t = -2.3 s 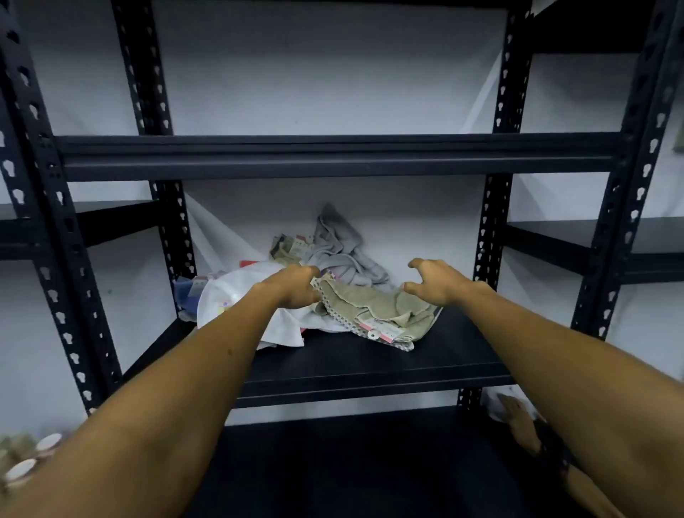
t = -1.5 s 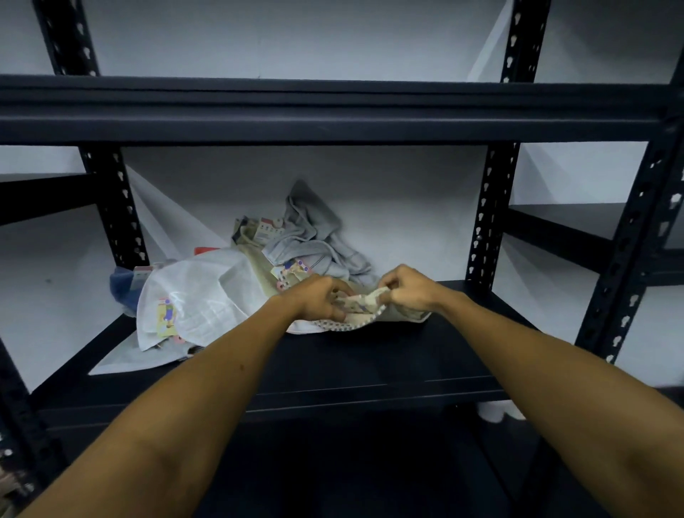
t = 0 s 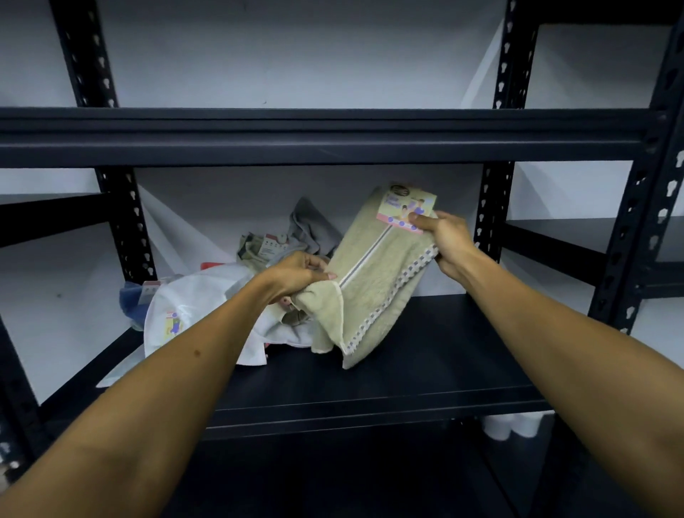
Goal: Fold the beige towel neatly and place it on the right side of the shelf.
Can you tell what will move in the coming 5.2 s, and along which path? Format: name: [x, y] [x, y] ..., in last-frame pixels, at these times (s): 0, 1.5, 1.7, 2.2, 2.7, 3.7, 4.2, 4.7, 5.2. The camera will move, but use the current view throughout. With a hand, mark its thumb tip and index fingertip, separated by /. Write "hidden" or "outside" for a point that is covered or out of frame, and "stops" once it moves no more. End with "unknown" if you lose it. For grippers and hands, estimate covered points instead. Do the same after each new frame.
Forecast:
beige face towel with checkered trim: [371, 276] [390, 285] [409, 304] [420, 293] [417, 368] [407, 366] [414, 330] [417, 319] [421, 322]
left hand: [337, 277]/[329, 283] [302, 291]/[313, 284] [371, 262]/[367, 252] [415, 222]/[403, 220] [339, 329]/[320, 317] [391, 325]/[392, 324] [370, 306]/[373, 292] [390, 331]/[390, 329] [374, 333]/[378, 326]
right hand: [406, 223]/[409, 219] [462, 244]/[461, 241] [445, 250]/[444, 250] [433, 313]/[426, 298] [473, 336]/[474, 338] [424, 299]/[429, 299] [474, 320]/[499, 322] [462, 325]/[454, 327] [487, 334]/[479, 337]

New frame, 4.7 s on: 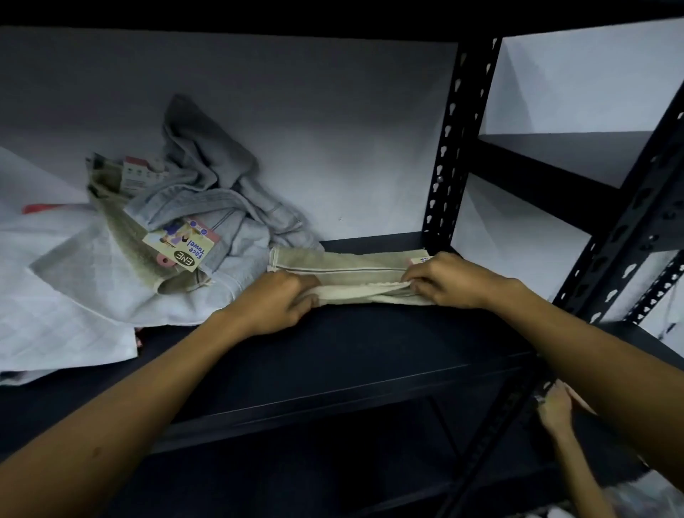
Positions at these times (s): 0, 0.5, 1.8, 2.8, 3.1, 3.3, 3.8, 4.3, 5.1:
beige face towel with checkered trim: [355, 277] [360, 281] [366, 285] [366, 303] [361, 301] [355, 296] [364, 292] [362, 301] [365, 300]
left hand: [317, 296]/[319, 291] [295, 299]/[300, 290] [297, 304]/[303, 302] [296, 318]/[302, 315] [290, 314]/[297, 311] [270, 307]/[287, 294] [334, 302]/[330, 316] [343, 359]/[334, 345] [299, 282]/[298, 278]
right hand: [412, 281]/[402, 283] [442, 291]/[431, 296] [370, 325]/[369, 320] [367, 369]/[355, 361] [418, 299]/[396, 287] [403, 307]/[393, 300] [420, 292]/[409, 291] [438, 306]/[416, 295] [436, 291]/[427, 299]

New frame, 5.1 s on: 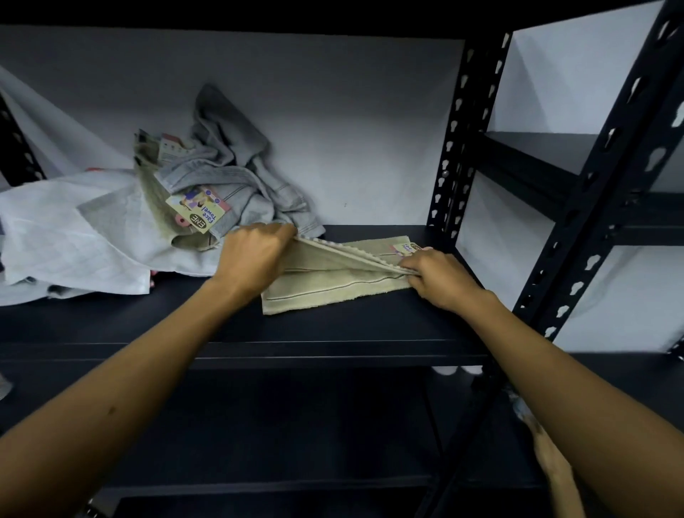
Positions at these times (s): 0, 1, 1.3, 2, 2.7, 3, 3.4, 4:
beige face towel with checkered trim: [342, 272] [341, 273] [348, 273] [343, 258] [338, 271] [345, 286] [346, 289] [342, 291]
left hand: [280, 246]/[281, 243] [250, 289]/[264, 289] [219, 288]/[248, 271] [270, 272]/[280, 272] [309, 291]/[324, 276] [327, 285]/[333, 273] [316, 278]/[324, 263] [316, 271]/[318, 264]
right hand: [414, 274]/[407, 282] [363, 295]/[353, 284] [386, 288]/[366, 281] [323, 305]/[324, 305] [335, 289]/[355, 288] [358, 278]/[361, 270] [357, 285]/[373, 263] [362, 275]/[361, 265]

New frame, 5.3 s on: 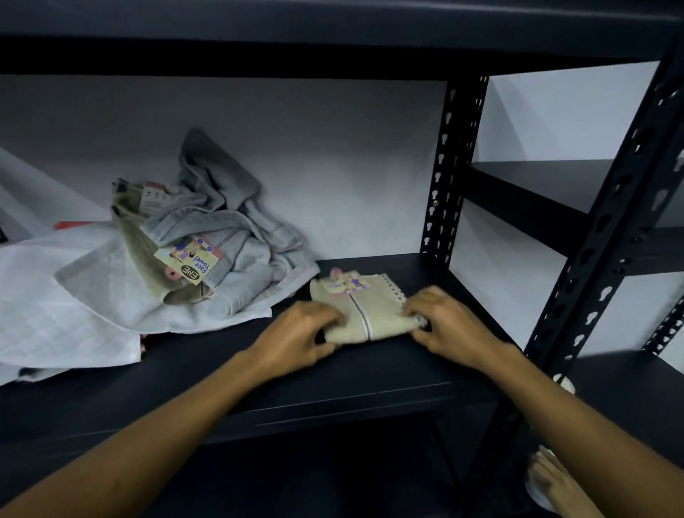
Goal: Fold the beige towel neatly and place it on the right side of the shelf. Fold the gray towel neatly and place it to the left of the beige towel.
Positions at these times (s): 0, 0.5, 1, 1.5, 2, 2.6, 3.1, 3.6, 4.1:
beige face towel with checkered trim: [364, 308] [371, 320] [372, 328] [401, 295] [397, 275] [398, 271] [406, 273] stops
light gray striped face towel: [207, 210] [207, 210] [207, 210] [207, 210] [207, 210] [207, 210] [207, 210] [200, 206] [186, 218]
left hand: [331, 341]/[341, 323] [344, 309]/[339, 290] [366, 342]/[345, 299] [403, 308]/[374, 270] [402, 286]/[373, 254] [400, 281]/[375, 253] [266, 287]/[270, 277] [175, 314]/[181, 274] [171, 254]/[163, 244]
right hand: [417, 329]/[407, 317] [392, 300]/[392, 291] [389, 342]/[389, 301] [422, 292]/[423, 271] [418, 269]/[420, 256] [428, 264]/[426, 276] [323, 282]/[322, 270] [211, 258]/[203, 219] [207, 224]/[206, 227]

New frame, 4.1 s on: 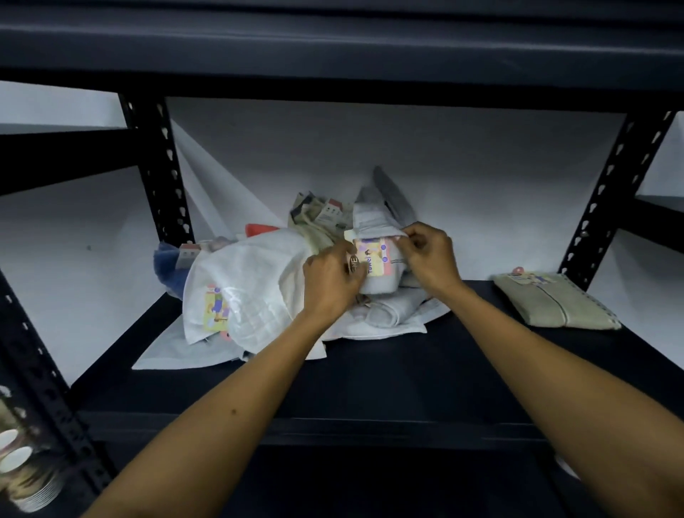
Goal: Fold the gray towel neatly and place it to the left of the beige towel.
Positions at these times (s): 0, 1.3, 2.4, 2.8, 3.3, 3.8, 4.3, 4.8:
light gray striped face towel: [379, 231] [456, 316] [500, 368] [504, 372] [481, 393] [466, 377] [494, 369] [525, 368]
left hand: [365, 263]/[353, 252] [398, 317]/[402, 318] [473, 397]/[457, 397] [436, 406]/[433, 382] [471, 417]/[424, 435] [433, 386]/[423, 374] [469, 379]/[473, 383] [484, 423]/[478, 400]
right hand: [396, 238]/[395, 241] [550, 261]/[546, 262] [591, 361]/[577, 354] [582, 356]/[569, 349] [523, 360]/[522, 372] [496, 358]/[485, 352] [488, 348]/[482, 333] [544, 451]/[522, 411]

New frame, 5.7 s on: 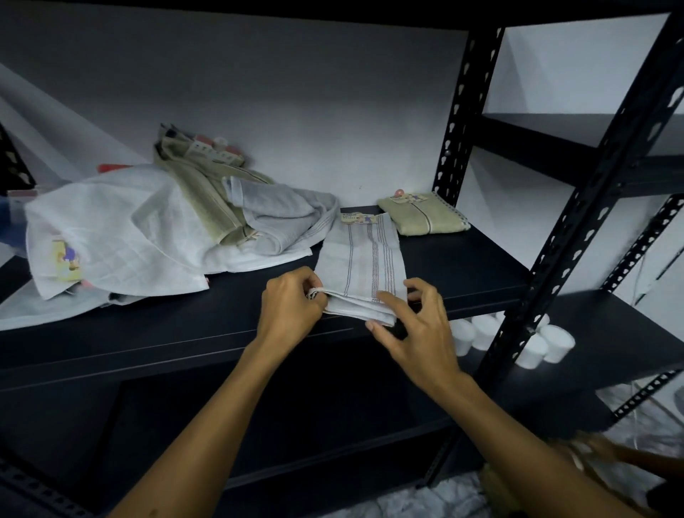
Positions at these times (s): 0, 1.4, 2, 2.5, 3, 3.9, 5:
light gray striped face towel: [361, 264] [357, 264] [357, 269] [389, 272] [421, 263] [410, 277] [398, 279]
left hand: [319, 294]/[321, 294] [311, 298]/[314, 297] [316, 311]/[307, 312] [404, 332]/[395, 331] [381, 260]/[378, 249] [393, 285]/[376, 255] [356, 260]/[347, 249]
right hand: [373, 321]/[380, 296] [378, 314]/[370, 291] [390, 321]/[380, 317] [447, 285]/[440, 283] [488, 262]/[473, 258] [401, 250]/[396, 245] [441, 258]/[443, 246]

